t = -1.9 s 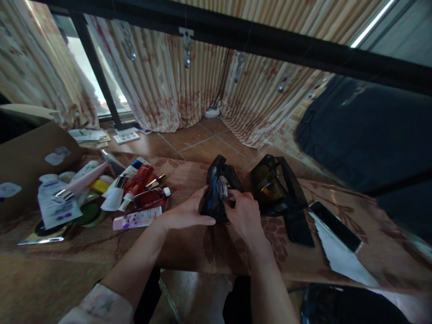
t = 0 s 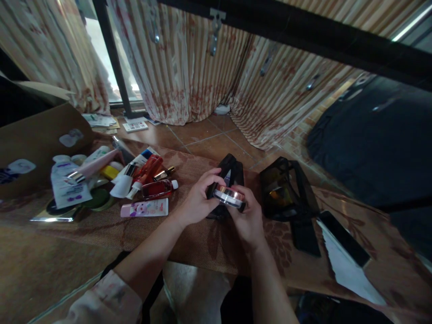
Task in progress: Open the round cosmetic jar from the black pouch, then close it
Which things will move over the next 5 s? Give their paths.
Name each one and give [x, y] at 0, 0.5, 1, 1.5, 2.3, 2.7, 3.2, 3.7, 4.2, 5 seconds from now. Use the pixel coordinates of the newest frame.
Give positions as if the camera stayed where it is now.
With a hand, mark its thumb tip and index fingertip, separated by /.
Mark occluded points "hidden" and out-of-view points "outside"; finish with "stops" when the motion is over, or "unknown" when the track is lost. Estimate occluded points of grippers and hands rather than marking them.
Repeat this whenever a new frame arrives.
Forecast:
round cosmetic jar with pink lid: [229, 196] [228, 193] [228, 192] [235, 189] [230, 192] stops
right hand: [228, 201]/[231, 189] [228, 203]/[229, 187] [237, 196]/[235, 184] [238, 195]/[245, 182] [235, 198]/[240, 182] [234, 197]/[238, 183] stops

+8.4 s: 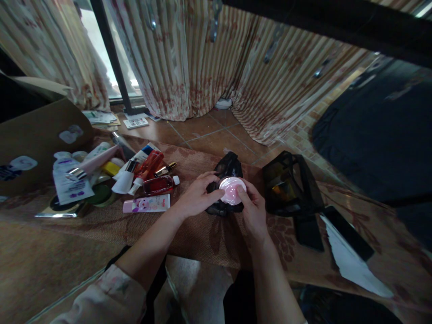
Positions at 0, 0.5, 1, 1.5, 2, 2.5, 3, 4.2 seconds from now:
right hand: [238, 187]/[236, 180] [235, 192]/[236, 179] stops

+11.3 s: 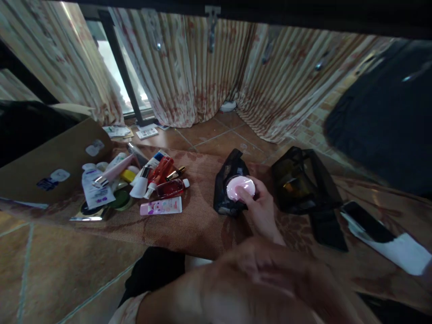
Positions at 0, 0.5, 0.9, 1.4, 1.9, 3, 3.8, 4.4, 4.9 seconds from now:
round cosmetic jar with pink lid: [240, 189] [242, 186] [248, 181] [241, 181] [241, 182] [241, 182] [241, 182] [241, 182] [245, 181]
left hand: [293, 302]/[300, 299] [239, 179]/[239, 167] [239, 185]/[234, 167] [237, 182]/[233, 169] [237, 185]/[234, 170] [233, 184]/[235, 167] [235, 185]/[236, 167] [235, 181]/[234, 167] [237, 181]/[240, 169]
right hand: [239, 188]/[244, 179] [243, 185]/[246, 175] [253, 181]/[254, 172] [244, 183]/[248, 172] [241, 183]/[244, 174] [246, 186]/[246, 175] [244, 189]/[248, 174] [240, 190]/[247, 174] [238, 189]/[247, 173]

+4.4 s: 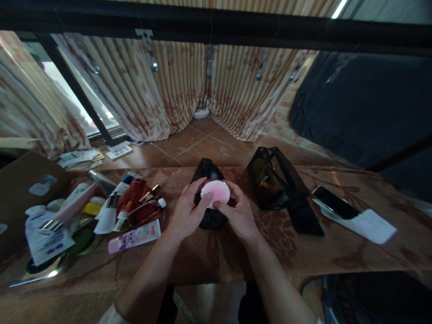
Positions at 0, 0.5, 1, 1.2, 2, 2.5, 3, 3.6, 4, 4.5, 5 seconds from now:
left hand: [209, 194]/[207, 179] [209, 194]/[212, 181] [214, 201]/[218, 185] [215, 203]/[218, 187] [217, 207]/[212, 179] [219, 210]/[210, 177] [214, 209]/[211, 176] [215, 211]/[213, 179] [215, 211]/[215, 179] stops
right hand: [215, 203]/[221, 183] [212, 202]/[220, 183] [219, 197]/[220, 183] [223, 195]/[222, 183] [220, 203]/[228, 179] [216, 208]/[226, 177] [215, 207]/[224, 178] [217, 205]/[221, 180] [218, 202]/[221, 181] stops

